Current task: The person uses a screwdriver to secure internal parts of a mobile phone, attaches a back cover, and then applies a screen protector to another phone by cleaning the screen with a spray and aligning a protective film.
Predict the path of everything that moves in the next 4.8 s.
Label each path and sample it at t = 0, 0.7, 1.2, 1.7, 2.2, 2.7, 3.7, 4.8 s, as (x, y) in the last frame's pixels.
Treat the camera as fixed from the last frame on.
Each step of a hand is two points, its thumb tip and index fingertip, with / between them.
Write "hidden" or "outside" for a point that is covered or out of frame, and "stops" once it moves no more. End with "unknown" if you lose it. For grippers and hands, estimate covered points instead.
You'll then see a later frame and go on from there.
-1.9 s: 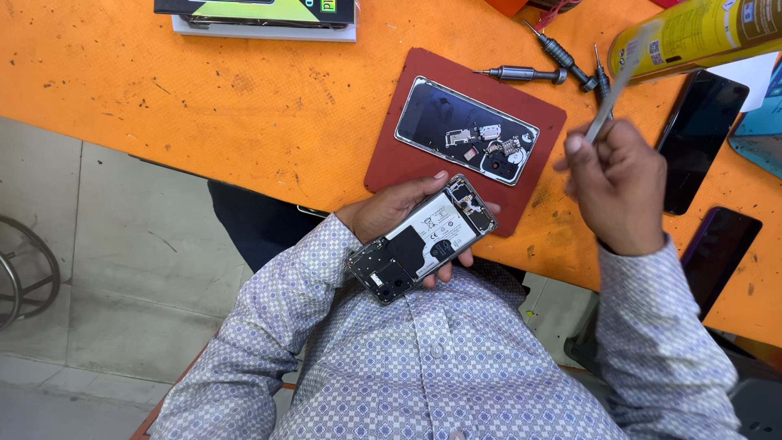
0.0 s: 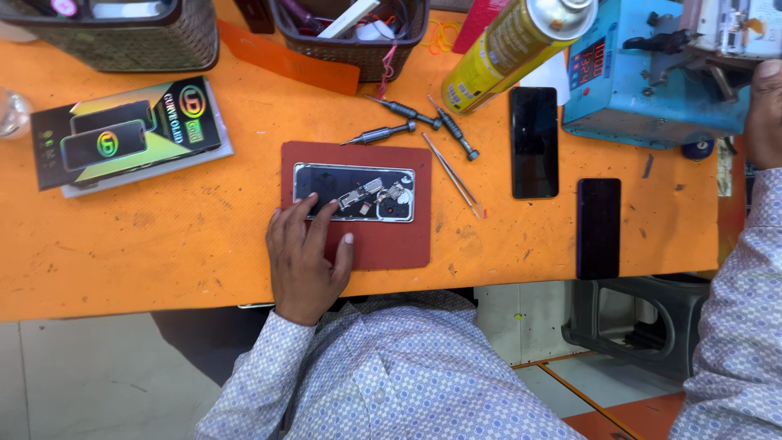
long black and silver phone part: (360, 192) (360, 192) (360, 192) (360, 192) (360, 192) (360, 192) (364, 215) (359, 210)
small dark circuit board: (395, 191) (395, 191) (395, 191) (395, 191) (404, 195) (412, 204) hidden hidden
left hand: (347, 237)/(332, 202) (351, 235)/(337, 204) (350, 238)/(337, 207) (345, 237)/(332, 207) (337, 236)/(324, 208) (338, 236)/(326, 210) (366, 223)/(363, 213) (316, 229)/(305, 212)

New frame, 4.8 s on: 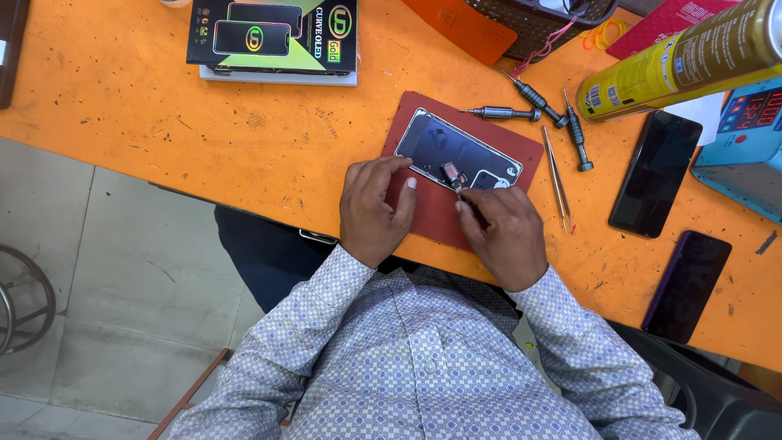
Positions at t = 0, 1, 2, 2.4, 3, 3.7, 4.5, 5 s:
long black and silver phone part: (453, 177) (450, 178) (462, 179) (466, 178) (467, 182) (473, 198) (413, 69) (413, 69)
left hand: (409, 182)/(405, 162) (409, 184)/(407, 161) (437, 193)/(441, 177) (420, 178)/(421, 173) (429, 177)/(427, 172) (453, 176)/(466, 167) (423, 186)/(423, 175) (446, 192)/(448, 160)
right hand: (461, 208)/(466, 194) (455, 210)/(461, 195) (471, 207)/(476, 194) (475, 207)/(481, 195) (488, 208)/(482, 200) (494, 208)/(482, 207) (498, 100)/(499, 93) (525, 215)/(534, 206)

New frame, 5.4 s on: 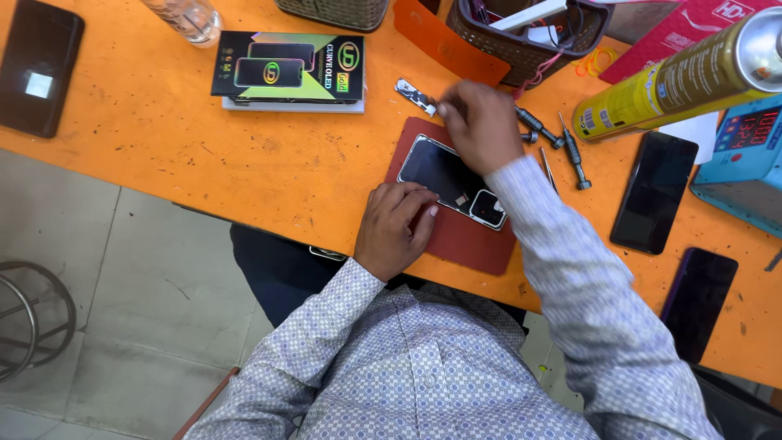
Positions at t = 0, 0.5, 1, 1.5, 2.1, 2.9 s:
black phone back cover with white edges: (452, 181) (452, 181) (452, 181) (453, 175) (431, 262) (424, 192)
small SIM tray: (462, 199) (458, 195) (457, 149) (455, 98) stops
left hand: (432, 210)/(432, 198) (426, 206)/(426, 195) (422, 203)/(421, 193) (414, 196)/(411, 185) (421, 259)/(441, 207) (392, 167)/(457, 171)
right hand: (444, 110)/(449, 105) (464, 199)/(458, 183) (463, 135)/(467, 133) (454, 201)/(475, 154) (473, 264)/(461, 249) (475, 208)/(478, 195)

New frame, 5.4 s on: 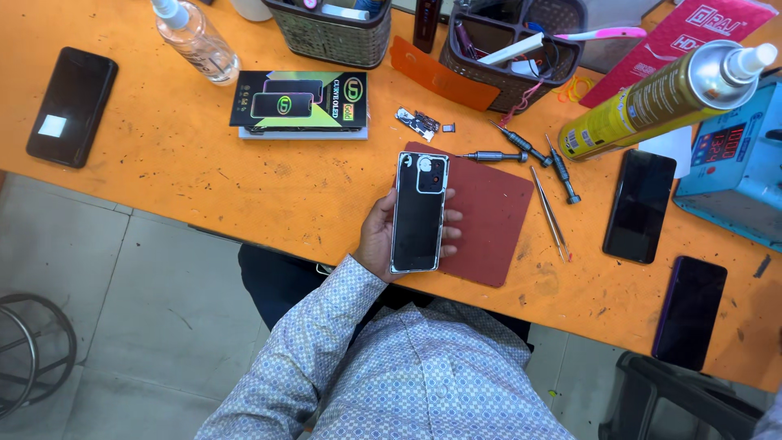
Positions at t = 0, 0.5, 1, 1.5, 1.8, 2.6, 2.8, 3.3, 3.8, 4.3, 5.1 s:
black phone back cover with white edges: (419, 213) (419, 205) (407, 189) (401, 190) (402, 192) (402, 191) (398, 189) stops
blue electric rotary tool with long metal tip: hidden (647, 303) (459, 293) (448, 290) (450, 289) (445, 289) (440, 288) (441, 295) (460, 291) (457, 286) (462, 275)
left hand: (389, 188)/(447, 190) (385, 184)/(447, 182) (366, 171)/(431, 161) (355, 170)/(427, 160) (356, 173)/(428, 161) (353, 172)/(427, 158) (345, 176)/(420, 155) (340, 176)/(413, 153) stops

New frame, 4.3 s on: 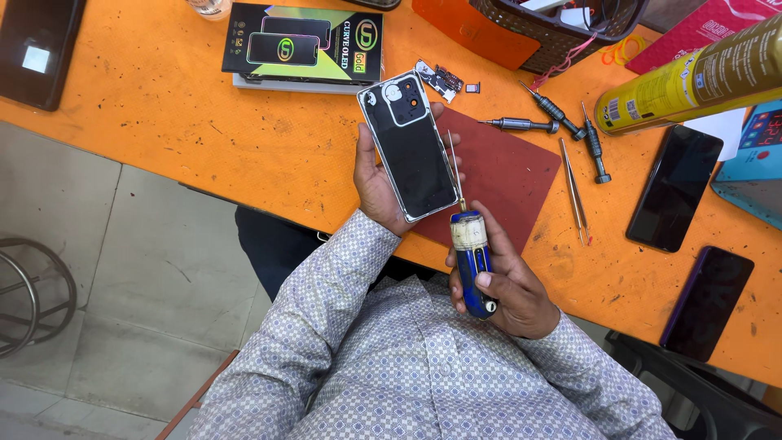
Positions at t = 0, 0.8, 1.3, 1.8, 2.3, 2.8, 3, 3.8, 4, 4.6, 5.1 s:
blue electric rotary tool with long metal tip: (473, 257) (480, 245) (477, 263) (471, 285) (466, 284) (467, 288) (472, 287) (494, 277) (499, 275) (497, 278) (503, 282)
left hand: (351, 126)/(436, 106) (351, 128)/(435, 107) (350, 129)/(434, 106) (345, 130)/(426, 101) (343, 133)/(422, 102) (340, 133)/(419, 101) (341, 132)/(421, 102) (343, 131)/(424, 104) (345, 129)/(427, 103) stops
right hand: (479, 276)/(476, 203) (486, 266)/(486, 187) (476, 280)/(474, 224) (472, 301)/(467, 254) (465, 301)/(460, 254) (467, 306)/(461, 258) (470, 303)/(467, 256) (490, 292)/(495, 244) (496, 290)/(500, 242) (493, 290)/(500, 246) (501, 296)/(505, 253)

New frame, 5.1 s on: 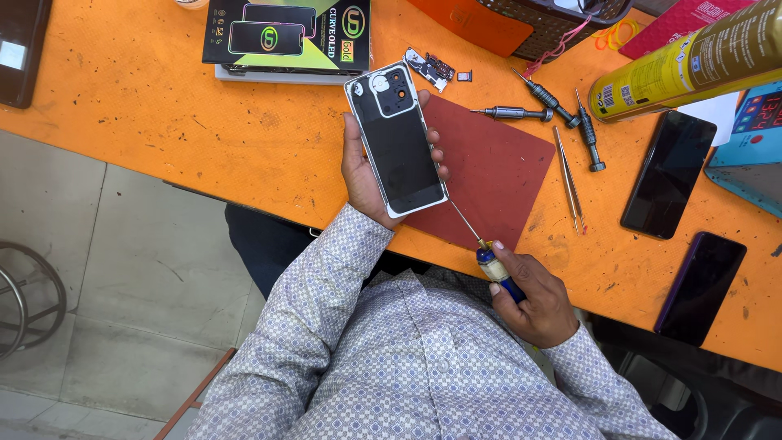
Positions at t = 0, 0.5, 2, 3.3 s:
black phone back cover with white edges: (396, 141) (422, 162) (454, 163) (458, 168)
blue electric rotary tool with long metal tip: (497, 273) (553, 246) (351, 288) outside
left hand: (340, 116)/(422, 95) (421, 150)/(442, 136) (369, 319)/(384, 282) (461, 222)/(450, 169)
right hand: (495, 287)/(499, 244) (543, 259)/(571, 216) (577, 232)/(582, 218) outside

